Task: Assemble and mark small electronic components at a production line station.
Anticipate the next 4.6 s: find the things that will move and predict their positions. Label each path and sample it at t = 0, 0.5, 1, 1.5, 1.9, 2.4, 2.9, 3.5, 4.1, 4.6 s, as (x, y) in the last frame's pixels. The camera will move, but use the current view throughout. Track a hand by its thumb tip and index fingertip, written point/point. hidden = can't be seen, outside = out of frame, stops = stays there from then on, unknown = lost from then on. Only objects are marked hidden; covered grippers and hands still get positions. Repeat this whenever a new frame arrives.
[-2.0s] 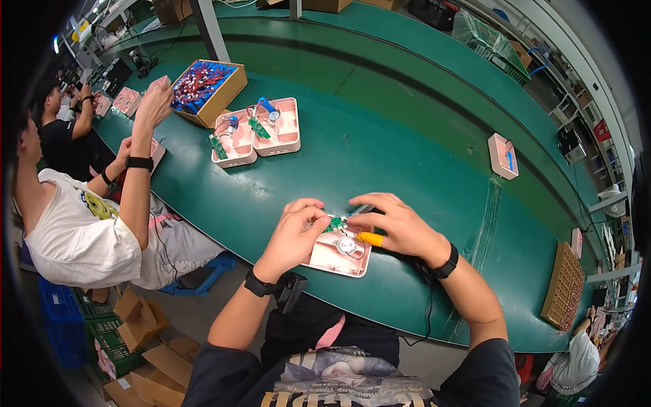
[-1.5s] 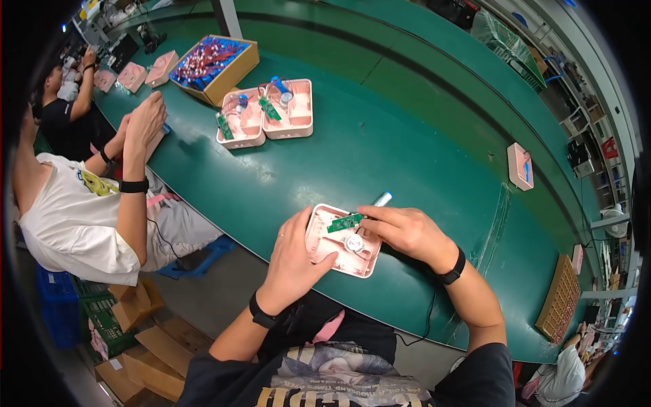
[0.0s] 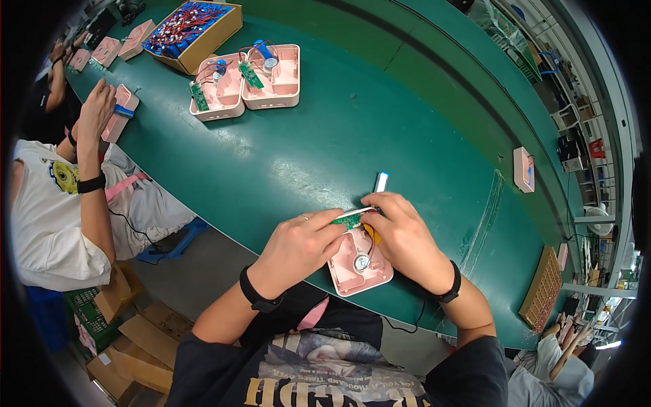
pink plastic housing: (357, 254) (359, 252) (354, 241) (355, 242) (357, 242) (354, 236) (349, 234) (354, 243) (348, 239) (339, 240)
green circuit board: (347, 221) (344, 219) (331, 220) (333, 222) (334, 220) (327, 215) (324, 212) (329, 222) (321, 219) (315, 219)
blue cylindrical battery: (380, 183) (380, 183) (380, 183) (380, 183) (380, 183) (380, 183) (380, 183) (361, 187) (385, 198) (360, 224)
left hand: (338, 239)/(341, 229) (338, 236)/(338, 229) (330, 240)/(324, 236) (332, 241)/(326, 239) (330, 240)/(325, 238) (323, 234)/(317, 233) (317, 230)/(313, 228) (326, 237)/(323, 233) (319, 236)/(314, 234) (314, 237)/(308, 235)
right hand: (371, 230)/(365, 220) (372, 227)/(362, 217) (368, 261)/(370, 232) (349, 257)/(360, 222) (364, 262)/(371, 232) (402, 253)/(394, 221) (382, 245)/(373, 236) (386, 190)/(370, 173) (372, 203)/(364, 183) (362, 233)/(354, 207)

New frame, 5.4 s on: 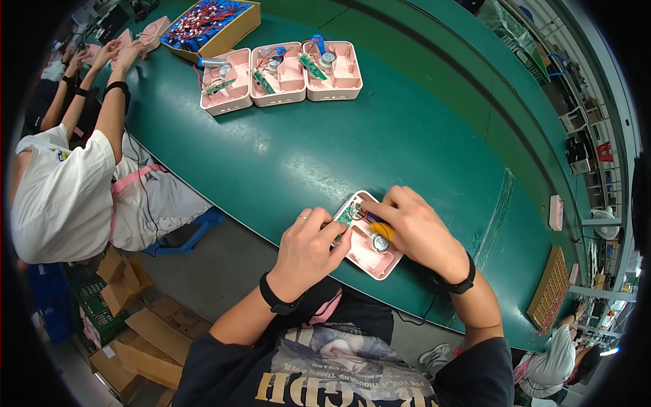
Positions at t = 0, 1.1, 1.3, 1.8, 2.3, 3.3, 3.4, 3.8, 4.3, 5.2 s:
pink plastic housing: (368, 235) (393, 225) (436, 154) (483, 106) (492, 115) (527, 159) stops
green circuit board: (349, 214) (379, 182) (424, 122) hidden hidden hidden hidden hidden hidden hidden
blue cylindrical battery: (374, 219) (412, 234) (459, 166) (498, 113) (506, 122) (536, 159) stops
pink plastic housing: (332, 70) (332, 70) (332, 70) (328, 71) (365, 181) (366, 236) (374, 242) stops
green circuit board: (312, 67) (312, 67) (312, 67) (311, 71) (351, 160) (376, 214) (379, 213) (371, 217) (375, 216) (363, 215)
blue cylindrical battery: (320, 45) (320, 45) (320, 45) (319, 48) (387, 158) (407, 222) (410, 220) (407, 233) (405, 245) (412, 202)
left hand: (345, 232)/(338, 232) (334, 155)/(322, 139) (296, 140)/(284, 104) (336, 116)/(327, 89) (345, 202)/(329, 169) (357, 234)/(346, 211) (365, 223)/(358, 195) (372, 224)/(374, 195) (373, 215)/(370, 200) (353, 216)/(351, 211)
right hand: (388, 228)/(368, 207) (419, 237)/(418, 230) (453, 187)/(451, 180) (486, 120)/(488, 117) unknown

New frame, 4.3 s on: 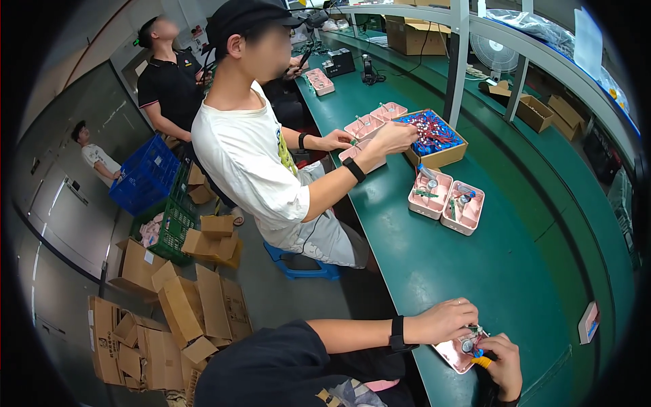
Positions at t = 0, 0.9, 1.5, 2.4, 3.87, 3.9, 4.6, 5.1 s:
green circuit board: (472, 330) (480, 318) (482, 321) (489, 313) (474, 314) (474, 314) (473, 308) (480, 305)
blue cylindrical battery: (480, 353) (478, 339) (466, 337) stops
left hand: (466, 335)/(471, 324) (456, 327)/(456, 324) (464, 325)/(463, 322) (442, 339)/(455, 315) (449, 338)/(455, 331) (449, 337)/(455, 331) (448, 334)/(453, 329) (447, 332)/(450, 327)
right hand: (469, 361)/(479, 344) (485, 337)/(489, 323) (474, 344)/(475, 331) (484, 343)/(490, 335) (471, 342)/(472, 335) (471, 342)/(472, 335) (474, 341)/(473, 328) (459, 360)/(470, 342)

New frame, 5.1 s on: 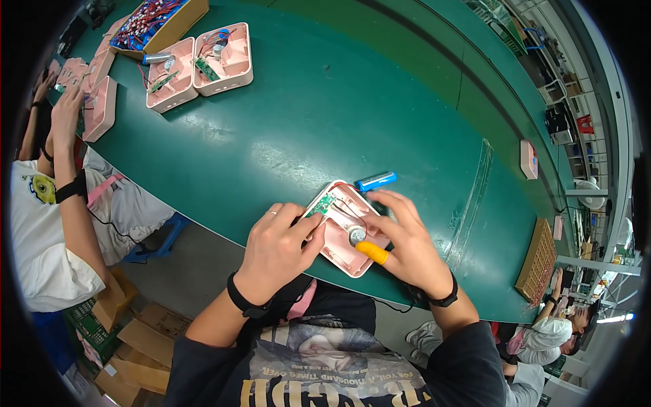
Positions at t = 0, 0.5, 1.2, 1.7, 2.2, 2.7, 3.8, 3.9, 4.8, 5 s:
pink plastic housing: (346, 228) (342, 224) (292, 228) (264, 223) (268, 220) hidden (259, 208) (261, 207) (271, 205) (298, 193)
green circuit board: (322, 207) (315, 199) (283, 201) (263, 199) (266, 198) hidden (270, 191) (272, 190) (267, 189) (289, 179)
blue cylindrical battery: (375, 181) (375, 181) (375, 181) (375, 181) (375, 181) (305, 176) (272, 191) (275, 190) (292, 195) (317, 179)
left hand: (317, 228)/(316, 219) (307, 222)/(306, 212) (274, 223)/(273, 213) (258, 220)/(258, 211) (261, 219)/(261, 209) unknown
right hand: (362, 248)/(359, 220) (385, 235)/(380, 209) (361, 237)/(350, 228) (297, 248)/(293, 213) (316, 221)/(308, 194) (327, 187)/(315, 163) (314, 222)/(297, 192) (315, 223)/(301, 190) (295, 259)/(313, 213) (316, 238)/(340, 201)

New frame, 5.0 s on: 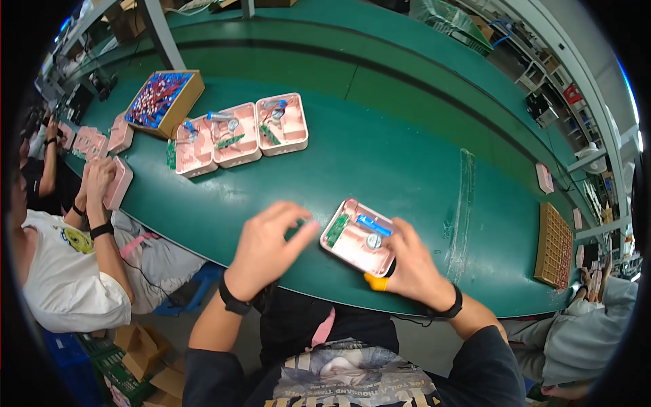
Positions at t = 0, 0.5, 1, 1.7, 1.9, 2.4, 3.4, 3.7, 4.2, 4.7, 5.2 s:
pink plastic housing: (359, 238) (446, 116) (463, 141) stops
blue cylindrical battery: (373, 225) (459, 119) (473, 136) (473, 136) (473, 136) (473, 136) (473, 136) (473, 136) hidden hidden hidden
pink plastic housing: (282, 124) (295, 147) (321, 244) (327, 247) (324, 250) (322, 247) (332, 258) (333, 257) (334, 262) (331, 265) (323, 256)
green circuit board: (269, 133) (279, 157) (305, 226) (319, 225) (320, 225) (314, 227) (360, 235) (351, 231) hidden hidden hidden
blue cylindrical battery: (275, 104) (295, 127) (340, 247) (361, 206) (362, 214) stops
left hand: (312, 229)/(307, 217) (305, 196)/(292, 171) (299, 247)/(293, 236) (310, 228)/(302, 222) (311, 229)/(304, 224) (308, 236)/(299, 221) (312, 266)/(310, 246) (312, 264)/(311, 249) (310, 266)/(312, 250) (313, 265)/(307, 254) (316, 265)/(305, 248)
right hand: (368, 276)/(384, 240) (431, 124)/(449, 123) (362, 252)/(351, 227) (362, 213)/(354, 198) (355, 230)/(346, 215) (341, 236)/(334, 225) (387, 257)/(382, 246) (377, 253)/(366, 240) (332, 246)/(319, 240) (335, 248)/(325, 239) (339, 246)/(330, 233)

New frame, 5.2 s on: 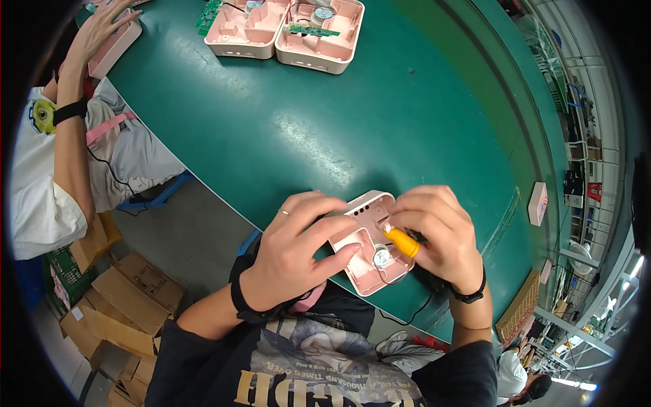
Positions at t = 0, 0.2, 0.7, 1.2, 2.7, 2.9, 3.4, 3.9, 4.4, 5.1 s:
pink plastic housing: (372, 243) (373, 246) (376, 247) (372, 243) (314, 244) (325, 243) (333, 248) (333, 248) (341, 246) (345, 261)
green circuit board: hidden hidden hidden (396, 207) (348, 207) (348, 207) (355, 208) (353, 212) (369, 215) (335, 231)
blue cylindrical battery: (438, 215) (438, 215) (438, 215) (438, 215) (388, 209) (394, 218) (399, 226) (423, 218) stops
left hand: (351, 244)/(352, 221) (363, 254)/(371, 231) (368, 239)/(383, 220) (346, 216)/(366, 197) (278, 268)/(281, 222) (288, 266)/(286, 233) (320, 197)/(330, 166) (337, 211)/(352, 182) (309, 249)/(302, 200) (329, 243)/(337, 213)
right hand: (389, 234)/(393, 219) (386, 243)/(392, 229) (376, 236)/(377, 216) (406, 228)/(407, 216) (398, 227)/(389, 206) (408, 233)/(401, 211) (389, 244)/(388, 220) (376, 230)/(377, 216) (393, 235)/(396, 229) (365, 244)/(368, 231)

